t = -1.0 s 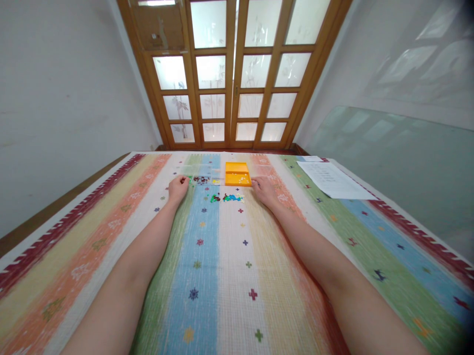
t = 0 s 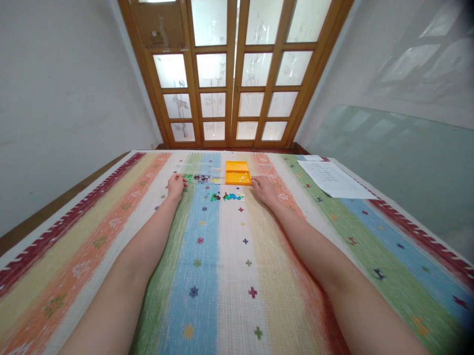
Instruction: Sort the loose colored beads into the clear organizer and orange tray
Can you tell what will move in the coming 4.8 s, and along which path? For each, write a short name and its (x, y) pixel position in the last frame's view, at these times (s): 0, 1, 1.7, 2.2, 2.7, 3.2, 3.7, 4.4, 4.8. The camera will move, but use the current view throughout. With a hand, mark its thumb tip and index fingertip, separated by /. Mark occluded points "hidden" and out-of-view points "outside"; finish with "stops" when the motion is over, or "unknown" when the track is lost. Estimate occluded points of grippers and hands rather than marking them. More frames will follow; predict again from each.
blue bead: hidden hidden hidden hidden (231, 197) (239, 187) (255, 178) hidden hidden
left hand: (183, 176)/(185, 178) (231, 206)/(237, 203) (226, 201)/(232, 200) (221, 196)/(225, 197) (217, 193)/(221, 194) (217, 192)/(220, 194) (217, 192)/(220, 194) (223, 197)/(228, 197) (223, 195)/(228, 195)
right hand: (254, 181)/(250, 180) (254, 181)/(250, 180) (239, 193)/(235, 192) (233, 201)/(229, 202) (232, 201)/(229, 202) (240, 189)/(236, 188) (254, 180)/(252, 177) (234, 195)/(230, 195) (235, 194)/(231, 194)

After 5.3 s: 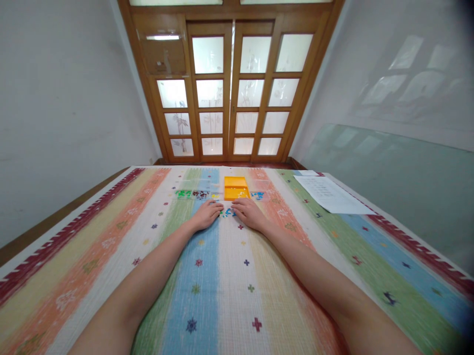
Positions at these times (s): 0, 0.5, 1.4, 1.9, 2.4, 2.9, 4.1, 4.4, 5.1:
left hand: (220, 212)/(226, 211) (214, 203)/(219, 200) (225, 216)/(231, 211) (228, 217)/(235, 213) (225, 215)/(230, 210) (204, 198)/(208, 193) (209, 204)/(214, 201) (211, 206)/(216, 203) (216, 211)/(222, 207)
right hand: (234, 210)/(229, 209) (234, 210)/(230, 208) (237, 205)/(233, 205) (237, 205)/(233, 204) (238, 204)/(234, 204) (240, 205)/(235, 205) (228, 221)/(223, 220) (228, 219)/(223, 218) (243, 200)/(238, 193)

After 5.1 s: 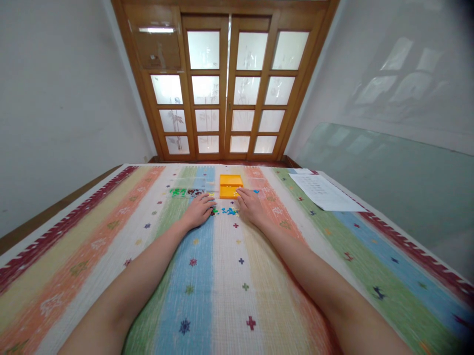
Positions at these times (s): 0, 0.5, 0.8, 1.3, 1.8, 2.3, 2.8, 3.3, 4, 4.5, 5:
white bead: hidden hidden hidden hidden hidden (219, 213) (236, 193) (242, 196) hidden hidden hidden
right hand: (238, 198)/(234, 191) (225, 213)/(219, 211) (223, 214)/(218, 212) (233, 200)/(229, 194) (228, 208)/(223, 206) (222, 218)/(216, 218) (238, 196)/(233, 193) (243, 197)/(241, 201) (238, 204)/(237, 208) stops

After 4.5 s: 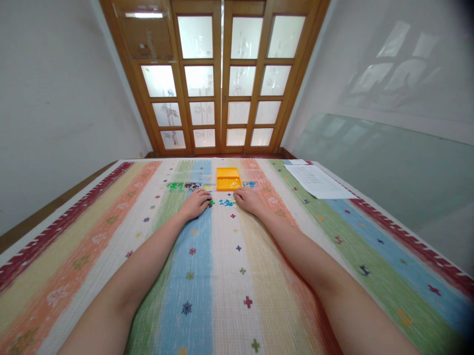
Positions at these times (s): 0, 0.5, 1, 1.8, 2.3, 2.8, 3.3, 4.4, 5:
right hand: (236, 194)/(235, 198) (235, 195)/(234, 199) (235, 194)/(233, 197) (231, 195)/(227, 195) (218, 214)/(209, 213) (219, 210)/(211, 208) (235, 189)/(230, 183) (240, 193)/(236, 191) (242, 187)/(237, 181)

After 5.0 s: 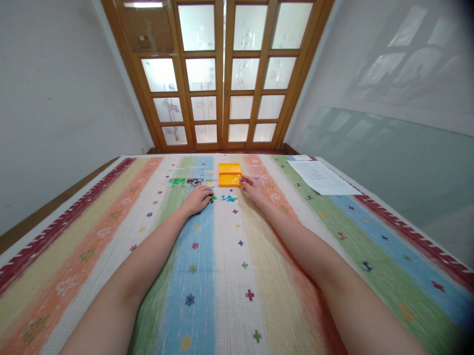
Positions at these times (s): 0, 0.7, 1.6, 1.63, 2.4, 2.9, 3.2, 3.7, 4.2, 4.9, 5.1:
blue bead: hidden hidden (223, 196) (223, 196) (248, 180) hidden hidden hidden hidden hidden hidden
left hand: (211, 197)/(216, 196) (211, 198)/(215, 196) (211, 198)/(216, 196) (211, 198)/(216, 196) (211, 197)/(216, 196) (215, 200)/(219, 200) (218, 202)/(222, 202) (218, 202)/(222, 201) (218, 200)/(223, 200) (210, 190)/(216, 190) (204, 186)/(210, 184)
right hand: (244, 183)/(240, 177) (227, 200)/(220, 199) (228, 199)/(220, 198) (228, 199)/(221, 197) (251, 182)/(246, 178) (249, 184)/(245, 183) stops

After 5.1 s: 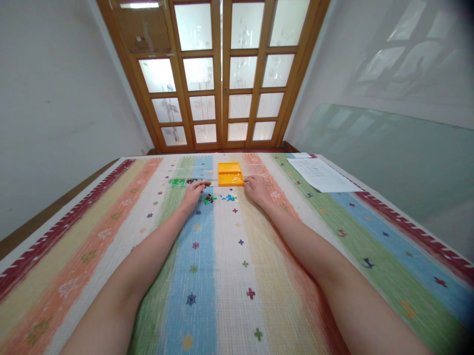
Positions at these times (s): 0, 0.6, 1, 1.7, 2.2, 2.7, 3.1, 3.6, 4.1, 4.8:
dark red bead: hidden hidden hidden hidden hidden (220, 198) (220, 197) (195, 181) hidden hidden
left hand: (204, 186)/(210, 184) (172, 181)/(174, 177) (189, 184)/(193, 183) (206, 195)/(209, 195) (210, 196)/(214, 197) (220, 201)/(222, 200) (219, 201)/(221, 202) (193, 182)/(195, 181) (189, 180)/(190, 179) (187, 184)/(188, 181)
right hand: (248, 184)/(244, 182) (247, 184)/(244, 183) (244, 185)/(240, 184) (216, 207)/(212, 201) (221, 202)/(220, 203) (234, 192)/(229, 192) (234, 192)/(230, 192) (236, 192)/(231, 192) (231, 195)/(228, 196) (224, 194)/(223, 196)

